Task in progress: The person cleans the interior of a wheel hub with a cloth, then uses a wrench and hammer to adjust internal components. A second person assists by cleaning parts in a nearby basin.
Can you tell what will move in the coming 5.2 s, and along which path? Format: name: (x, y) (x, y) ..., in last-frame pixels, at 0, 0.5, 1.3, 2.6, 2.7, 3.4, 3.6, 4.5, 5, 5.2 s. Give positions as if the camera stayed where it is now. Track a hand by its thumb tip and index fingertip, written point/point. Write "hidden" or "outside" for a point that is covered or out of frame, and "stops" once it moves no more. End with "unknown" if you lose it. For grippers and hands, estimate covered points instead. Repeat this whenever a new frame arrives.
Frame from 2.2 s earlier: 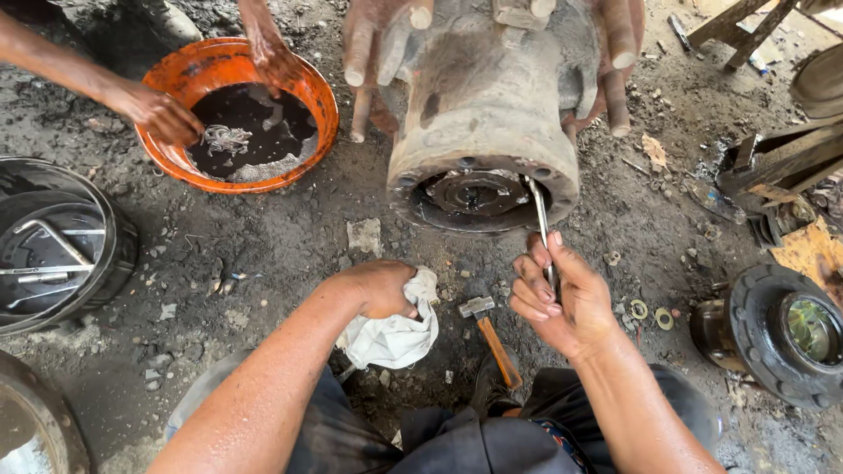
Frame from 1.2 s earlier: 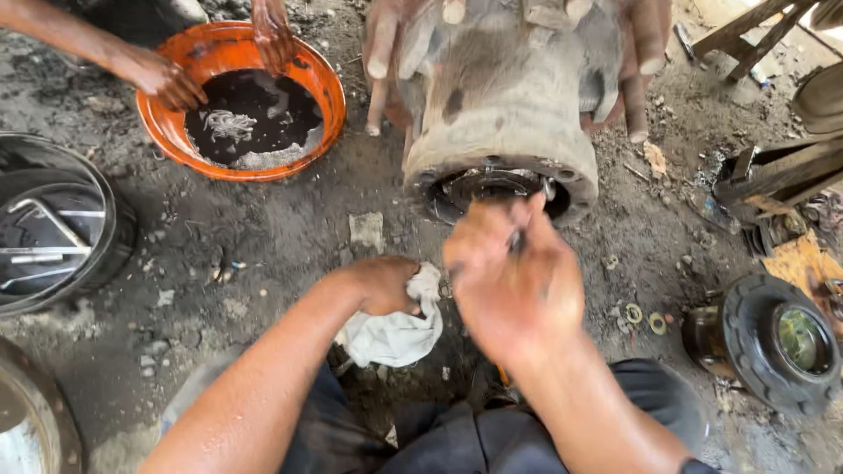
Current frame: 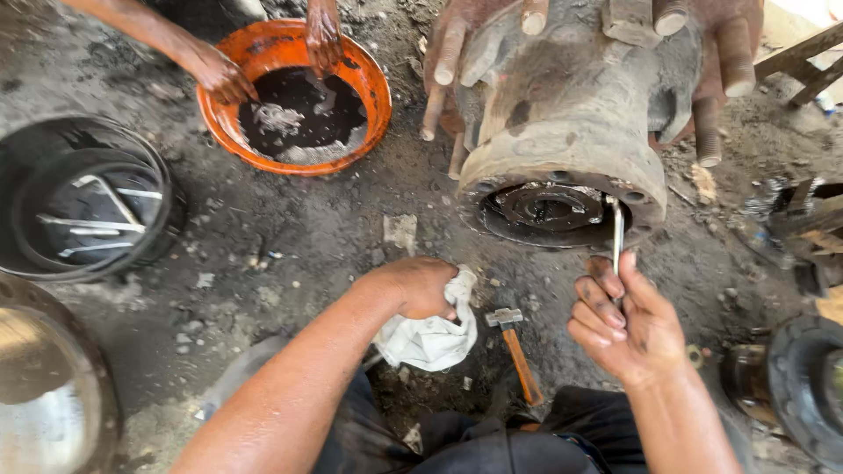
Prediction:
silver wrench: (618, 245) (611, 247) (569, 231) (595, 255) (587, 237) (601, 257) (606, 252) (607, 261) (612, 248) (607, 254)
white cloth rag: (429, 333) (427, 335) (400, 351) (423, 339) (428, 339) (433, 336) (433, 337) (433, 340) (441, 340) (441, 341)
left hand: (453, 320)/(447, 277) (451, 321)/(440, 287) (436, 332)/(433, 282) (448, 323)/(442, 286) (455, 325)/(450, 288) (457, 325)/(449, 288) (456, 324)/(446, 287) (456, 326)/(445, 301) (461, 327)/(450, 300) (464, 329)/(457, 303)
right hand: (634, 251)/(618, 290) (628, 253)/(607, 290) (595, 204)/(572, 224) (615, 236)/(603, 277) (608, 217)/(602, 245) (627, 261)/(613, 319) (628, 254)/(613, 314) (635, 275)/(613, 338) (638, 254)/(618, 316) (630, 216)/(614, 274)

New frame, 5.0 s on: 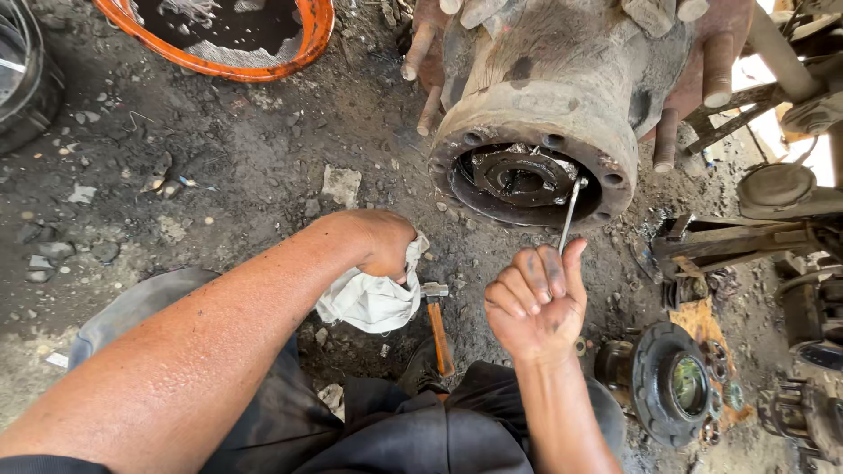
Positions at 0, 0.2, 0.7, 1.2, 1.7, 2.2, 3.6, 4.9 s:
silver wrench: (566, 226) (570, 227) (570, 237) (564, 231) (547, 237) (556, 243) (563, 234) hidden
white cloth rag: (375, 296) (375, 298) (377, 293) (357, 295) (356, 293) (359, 291) (328, 304) (369, 346)
left hand: (400, 286)/(392, 258) (402, 288)/(397, 263) (406, 285)/(401, 253) (390, 283)/(381, 252) (399, 285)/(392, 258) (392, 281)/(388, 239) (355, 292)/(358, 241) (475, 278)/(474, 270)
right hand: (587, 237)/(560, 291) (597, 195)/(575, 246) (590, 243)/(556, 304) (582, 235)/(554, 294) (584, 189)/(548, 242) (577, 254)/(543, 315) (582, 235)/(557, 278) (462, 319)/(453, 313)

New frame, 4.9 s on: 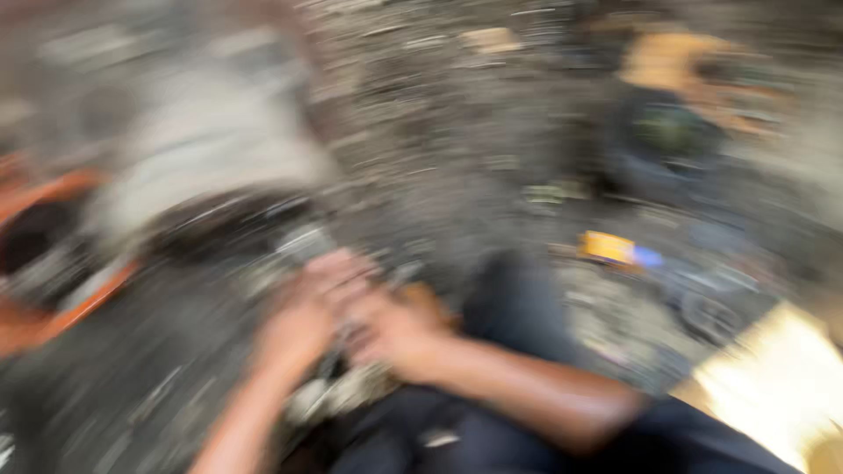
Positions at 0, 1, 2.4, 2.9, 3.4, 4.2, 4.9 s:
silver wrench: hidden (300, 231) (259, 223) (292, 246) (336, 204) (336, 210) (336, 215)
left hand: (330, 290)/(332, 280) (307, 230)/(337, 261) (250, 201)/(287, 227) (305, 236)/(334, 254) (343, 217)/(367, 226) (250, 209)/(241, 238) (345, 222)/(366, 226)
right hand: (344, 330)/(338, 331) (319, 249)/(322, 285) (288, 222)/(283, 285) (315, 256)/(332, 332) (369, 207)/(392, 272) (230, 212)/(200, 246) (363, 225)/(374, 281)

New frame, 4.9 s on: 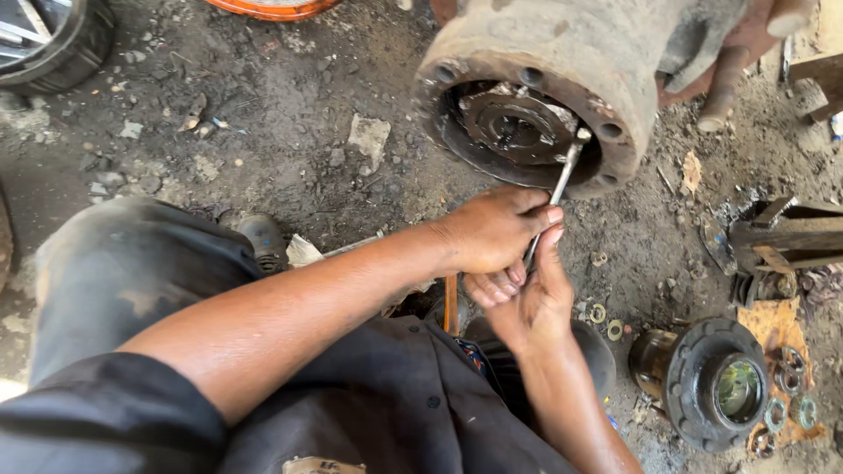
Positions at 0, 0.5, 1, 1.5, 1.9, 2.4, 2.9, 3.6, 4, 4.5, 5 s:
silver wrench: (556, 198) (568, 190) (562, 169) (563, 191) (568, 183) (575, 176) (566, 194) (559, 189) (554, 214) (581, 207) (571, 171)
left hand: (558, 213)/(552, 227) (580, 199)/(570, 220) (548, 178)/(520, 220) (568, 206)/(554, 222) (574, 196)/(566, 227) (559, 169)/(514, 216) (566, 202)/(561, 220) (334, 112)/(307, 120) (374, 71)/(347, 89) (420, 118)/(392, 110) (405, 111)/(372, 107)
right hand: (568, 231)/(524, 278) (578, 226)/(542, 253) (559, 207)/(515, 255) (584, 217)/(542, 282) (580, 214)/(538, 247) (588, 171)/(542, 214) (589, 208)/(554, 279) (595, 118)/(594, 171) (591, 186)/(533, 198) (606, 209)/(571, 229) (594, 163)/(572, 204)

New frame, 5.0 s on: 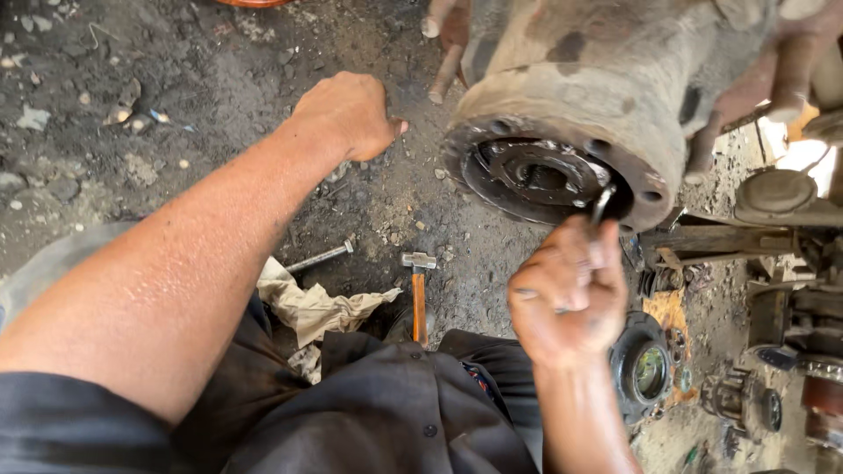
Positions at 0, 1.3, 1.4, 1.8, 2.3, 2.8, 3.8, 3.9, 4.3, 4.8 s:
silver wrench: (595, 220) (585, 246) (584, 243) (574, 251) (576, 243) (592, 251) (588, 231) (602, 237) (579, 263) (576, 228)
left hand: (405, 131)/(365, 121) (395, 141)/(358, 129) (395, 145)/(359, 134) (370, 143)/(341, 130) (375, 145)/(345, 140) (406, 140)/(369, 132) (402, 141)/(361, 142) (406, 145)/(368, 144) (371, 143)/(340, 136) (389, 139)/(358, 125)
right hand: (614, 212)/(600, 252) (607, 209)/(612, 241) (604, 205)/(616, 228) (596, 247)/(561, 283) (596, 238)/(567, 274) (615, 214)/(620, 234) (608, 223)/(614, 250) (620, 224)/(629, 250) (593, 275)/(566, 326) (590, 230)/(576, 282)

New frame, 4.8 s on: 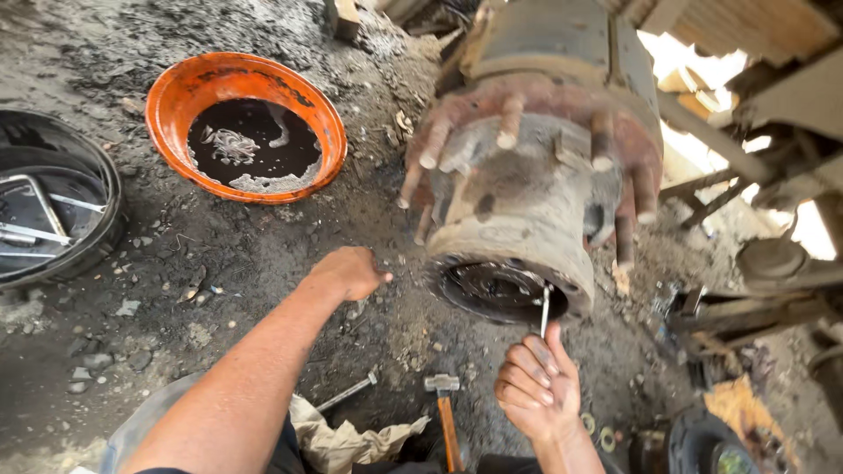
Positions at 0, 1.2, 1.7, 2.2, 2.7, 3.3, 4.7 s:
silver wrench: (544, 323) (549, 338) (554, 327) (543, 345) (552, 340) (565, 321) (515, 390)
left hand: (391, 278)/(366, 272) (379, 288)/(357, 287) (391, 284)/(366, 281) (409, 280)/(385, 278) (404, 279)/(373, 277) (406, 256)/(397, 257) (366, 300)/(346, 295)
right hand: (557, 323)/(557, 370) (562, 334)/(548, 368) (569, 327)/(568, 363) (556, 313)/(556, 334) (569, 328)/(559, 372) (578, 322)/(574, 360) (522, 376)/(518, 412)

